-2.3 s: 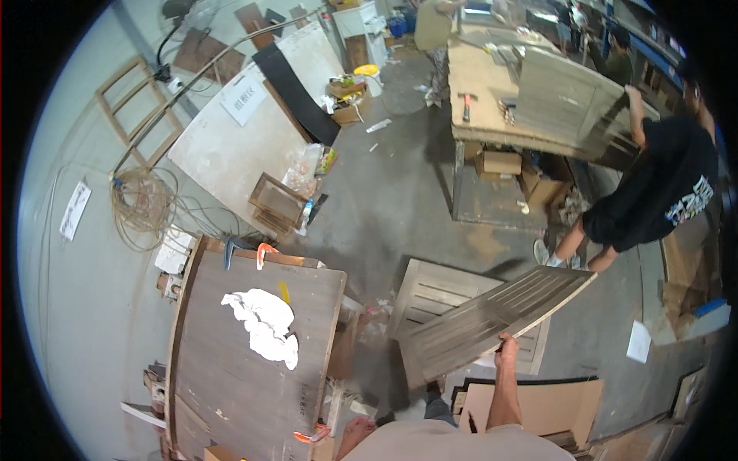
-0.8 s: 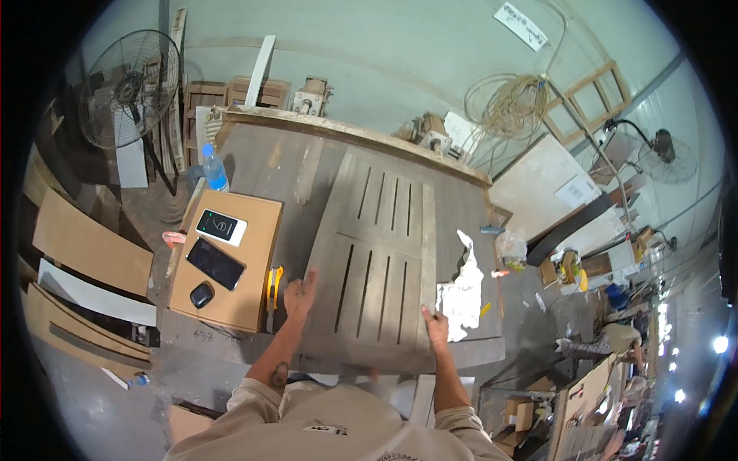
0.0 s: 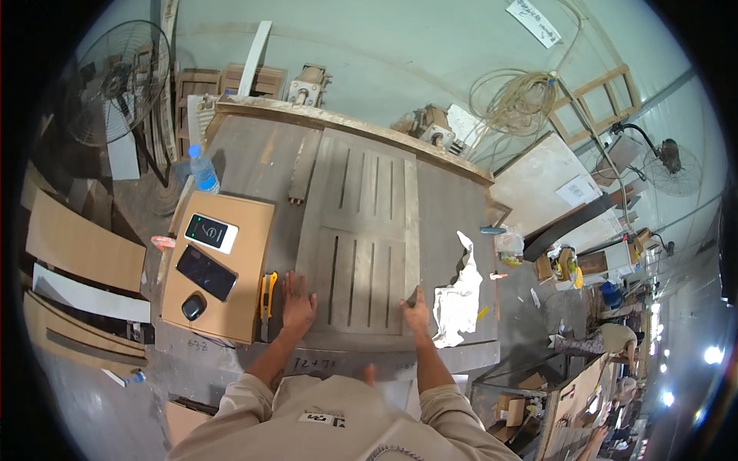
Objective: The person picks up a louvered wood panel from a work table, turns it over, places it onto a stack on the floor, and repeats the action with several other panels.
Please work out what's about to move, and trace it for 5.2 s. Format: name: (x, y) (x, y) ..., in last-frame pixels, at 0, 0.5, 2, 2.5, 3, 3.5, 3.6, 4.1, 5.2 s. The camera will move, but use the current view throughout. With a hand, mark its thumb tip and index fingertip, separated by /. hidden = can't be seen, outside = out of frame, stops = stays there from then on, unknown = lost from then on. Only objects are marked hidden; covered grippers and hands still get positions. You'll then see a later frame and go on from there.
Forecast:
left hand: (314, 295)/(302, 275) (312, 297)/(302, 279) (327, 217)/(307, 198) unknown
right hand: (402, 303)/(421, 288) (399, 306)/(418, 289) (403, 257)/(420, 246) (404, 240)/(416, 229) (403, 241)/(416, 230) (404, 240)/(417, 229) (403, 238)/(416, 228) (406, 229)/(419, 220) (413, 227)/(419, 223)

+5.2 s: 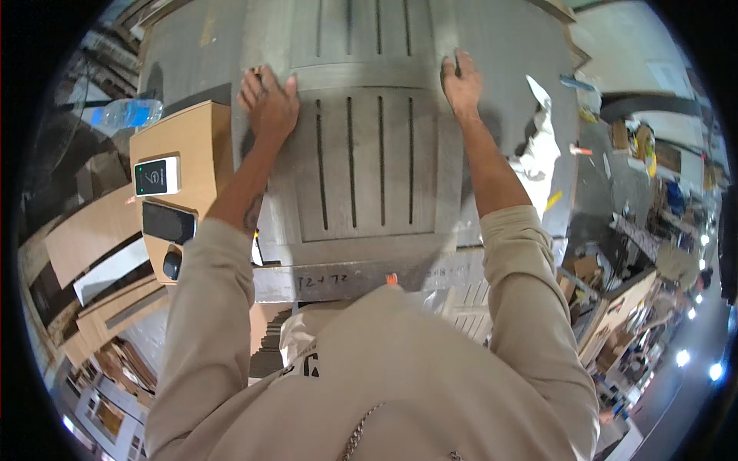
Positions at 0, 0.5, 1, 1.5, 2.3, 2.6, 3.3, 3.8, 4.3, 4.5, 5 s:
louvered wood panel: (363, 83) (364, 79) (362, 79) (359, 78) (366, 78) (344, 90) (354, 80) (355, 78) (358, 82) (355, 87) (307, 174)
white cloth rag: (536, 156) (525, 180) (509, 189) (508, 184) (528, 168) (523, 174) stops
left hand: (295, 83)/(264, 67) (296, 115)/(267, 100) unknown
right hand: (452, 63)/(461, 56) (493, 234)/(502, 233) (464, 227)/(466, 228) (447, 226)/(461, 219) (505, 220)/(515, 211) (467, 237)/(487, 225) (444, 232)/(462, 221) (442, 230)/(463, 217) (448, 218)/(472, 211) (461, 233)/(480, 224) (386, 309)/(403, 289)

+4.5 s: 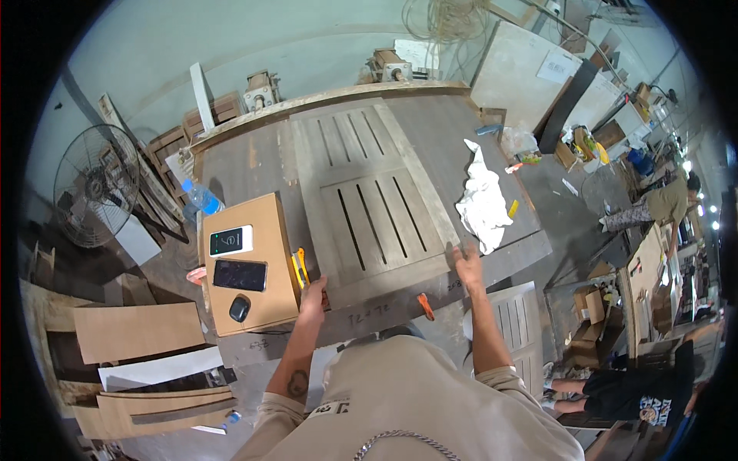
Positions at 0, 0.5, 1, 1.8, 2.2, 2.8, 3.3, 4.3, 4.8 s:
louvered wood panel: (361, 173) (353, 192) (409, 251) (391, 247) (383, 236) (431, 256) (468, 297) outside outside
left hand: (325, 274)/(323, 284) (268, 296)/(254, 316) (443, 413)/(419, 415) (383, 358)/(372, 360) (368, 315)/(364, 324) (401, 322)/(401, 339) (406, 333)/(409, 340) outside outside/(421, 450)
right hand: (457, 249)/(469, 243) (425, 317)/(434, 305) (402, 371)/(407, 360) (491, 309)/(507, 284) (491, 303)/(511, 306) (481, 293)/(491, 305) (447, 460)/(461, 441) outside outside

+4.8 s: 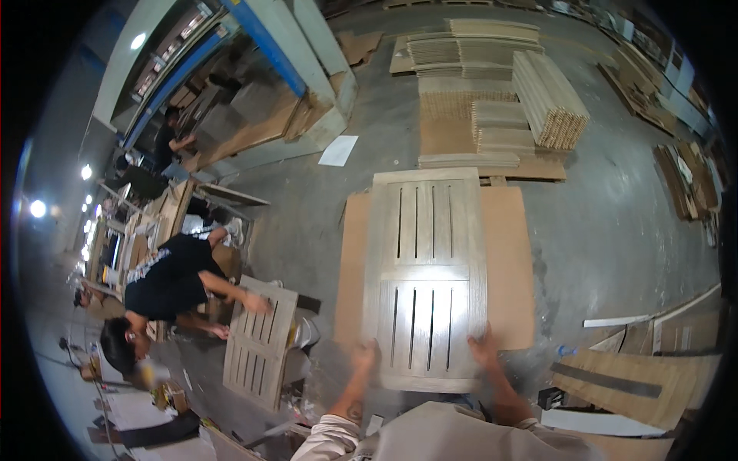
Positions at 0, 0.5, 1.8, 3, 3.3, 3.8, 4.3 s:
louvered wood panel: (259, 342) (259, 342) (257, 346) (206, 396) (237, 446) outside outside
left hand: (372, 340)/(354, 342) (380, 345)/(365, 345) (290, 409)/(296, 416) outside outside outside outside
right hand: (472, 333)/(487, 320) (477, 335)/(494, 321) (309, 295)/(314, 284) (239, 300)/(251, 300) (219, 354)/(231, 347) (250, 429)/(255, 423) outside

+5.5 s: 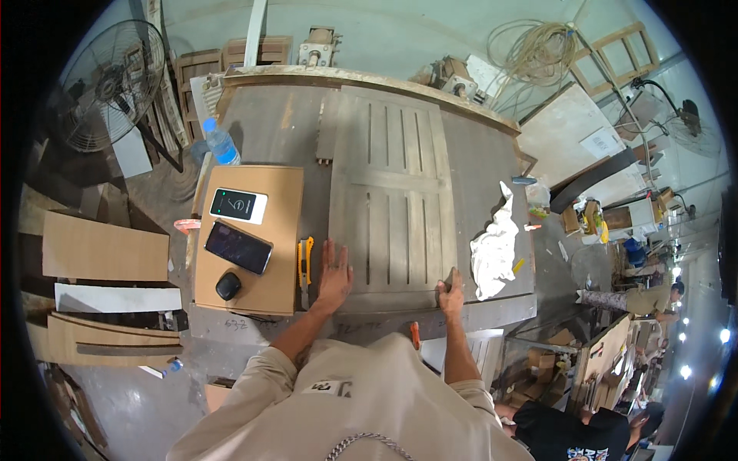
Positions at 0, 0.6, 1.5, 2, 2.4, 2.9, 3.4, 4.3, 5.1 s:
louvered wood panel: (392, 184) (390, 182) (387, 187) (387, 188) (387, 187) (388, 188) (389, 186) (393, 183) (419, 189)
left hand: (348, 268)/(342, 247) (350, 214)/(337, 193) (347, 160)/(320, 147) (346, 159)/(316, 146) (346, 158)/(318, 145) (346, 161)/(319, 147) (345, 160)/(318, 147) (357, 200)/(326, 188) (334, 251)/(318, 267)
right hand: (438, 283)/(455, 268) (441, 249)/(456, 241) (431, 171)/(448, 164) (429, 168)/(445, 161) (431, 168)/(445, 161) (434, 172)/(448, 165) (434, 171)/(448, 164) (440, 274)/(452, 260) (463, 292)/(465, 283)

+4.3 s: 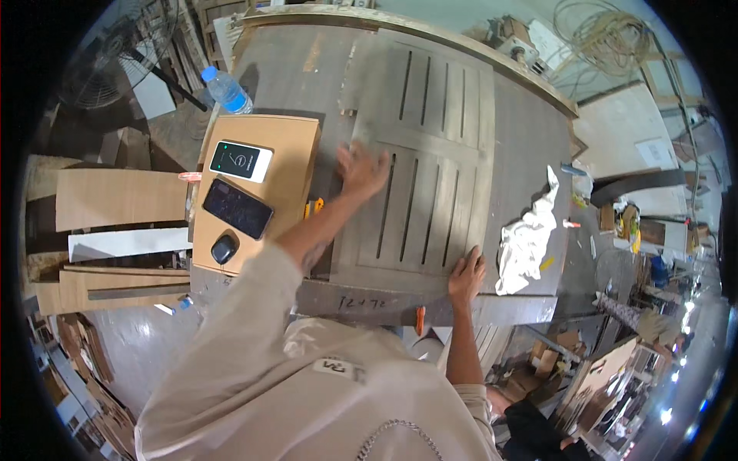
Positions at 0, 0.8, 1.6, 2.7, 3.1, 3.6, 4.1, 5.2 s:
louvered wood panel: (424, 146) (451, 166) (489, 228) (488, 249) (503, 216) (521, 214) outside (288, 449)
left hand: (380, 160)/(346, 143) (333, 233)/(313, 249) (452, 378)/(424, 376) (364, 263)/(355, 270) (417, 247)/(415, 259) (432, 232)/(433, 252) (493, 359)/(503, 357) (352, 435)/(352, 424)
right hand: (460, 256)/(477, 244) (481, 286)/(485, 275) (390, 339)/(393, 333) (535, 325)/(532, 310) (525, 325)/(532, 312) (516, 380)/(527, 357) outside (239, 428)/(239, 419)

